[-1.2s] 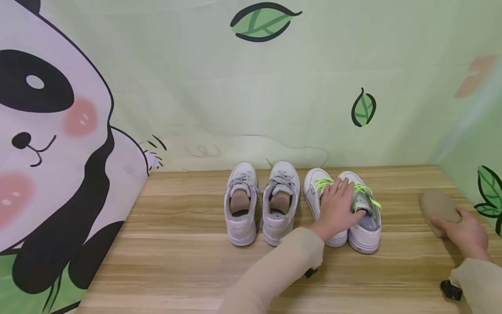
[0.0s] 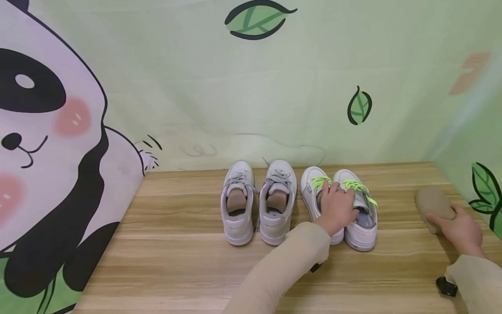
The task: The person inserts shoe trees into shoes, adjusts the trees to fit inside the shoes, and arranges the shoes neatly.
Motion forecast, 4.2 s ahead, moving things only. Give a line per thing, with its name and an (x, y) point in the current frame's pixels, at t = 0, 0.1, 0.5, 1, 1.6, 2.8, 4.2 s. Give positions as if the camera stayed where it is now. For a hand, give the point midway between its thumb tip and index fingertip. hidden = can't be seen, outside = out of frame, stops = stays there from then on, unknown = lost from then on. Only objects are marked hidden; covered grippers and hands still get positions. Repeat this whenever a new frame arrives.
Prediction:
left hand: (345, 199) (344, 199) (341, 197) (343, 196) (347, 196) (356, 194) (349, 197)

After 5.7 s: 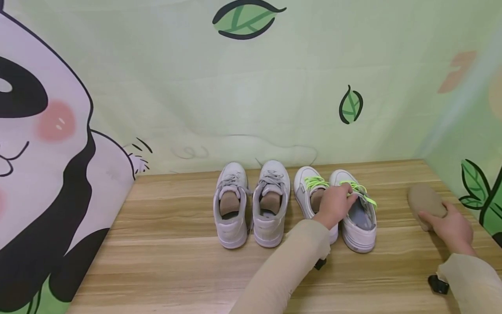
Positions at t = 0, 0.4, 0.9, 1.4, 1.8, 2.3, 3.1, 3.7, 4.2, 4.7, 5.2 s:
tan foam shoe tree: (426, 205) (425, 205) (424, 205) (422, 205) (419, 202) (412, 201) (403, 199) (400, 209) (397, 214) (392, 223) (384, 227)

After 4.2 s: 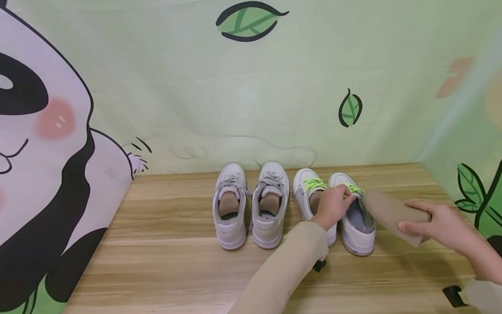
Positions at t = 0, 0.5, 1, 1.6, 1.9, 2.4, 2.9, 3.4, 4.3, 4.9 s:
tan foam shoe tree: (395, 216) (390, 225) (383, 228) (378, 226) (375, 224) (372, 223) (369, 221) (365, 219) (362, 216) (359, 214)
right hand: (386, 208) (382, 215) (375, 217) (369, 215) (367, 214) (363, 214) (358, 214) (355, 213) (352, 216) (350, 216)

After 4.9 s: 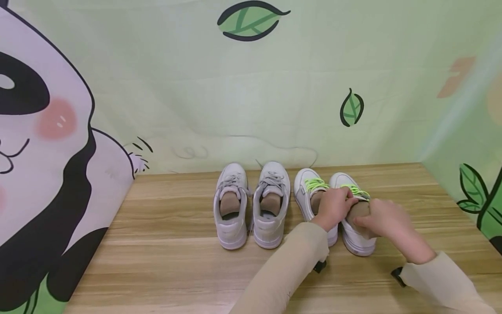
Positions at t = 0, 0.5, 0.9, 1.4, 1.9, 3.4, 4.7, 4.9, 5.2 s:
right hand: (351, 217) (346, 206) stops

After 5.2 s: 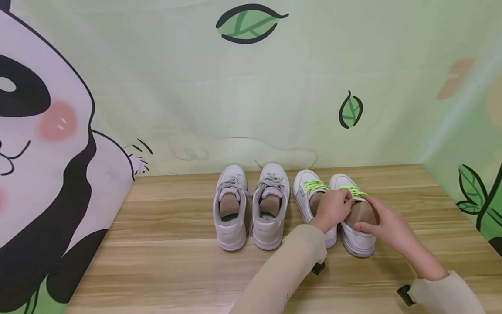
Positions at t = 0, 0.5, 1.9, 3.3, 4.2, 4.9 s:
right hand: (347, 205) (347, 205) (347, 204) (346, 202) (346, 202) (359, 207)

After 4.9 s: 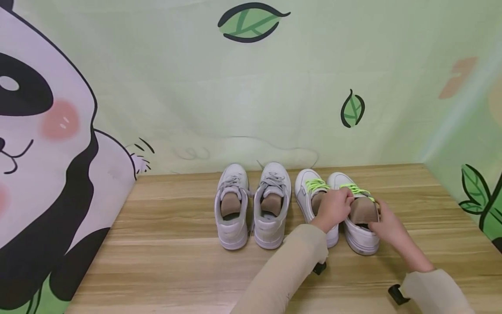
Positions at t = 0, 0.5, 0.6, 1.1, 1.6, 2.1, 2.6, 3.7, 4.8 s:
right hand: (360, 207) (363, 207) (364, 207) (363, 205) (350, 201) (351, 203) (350, 204) (345, 204) (349, 201)

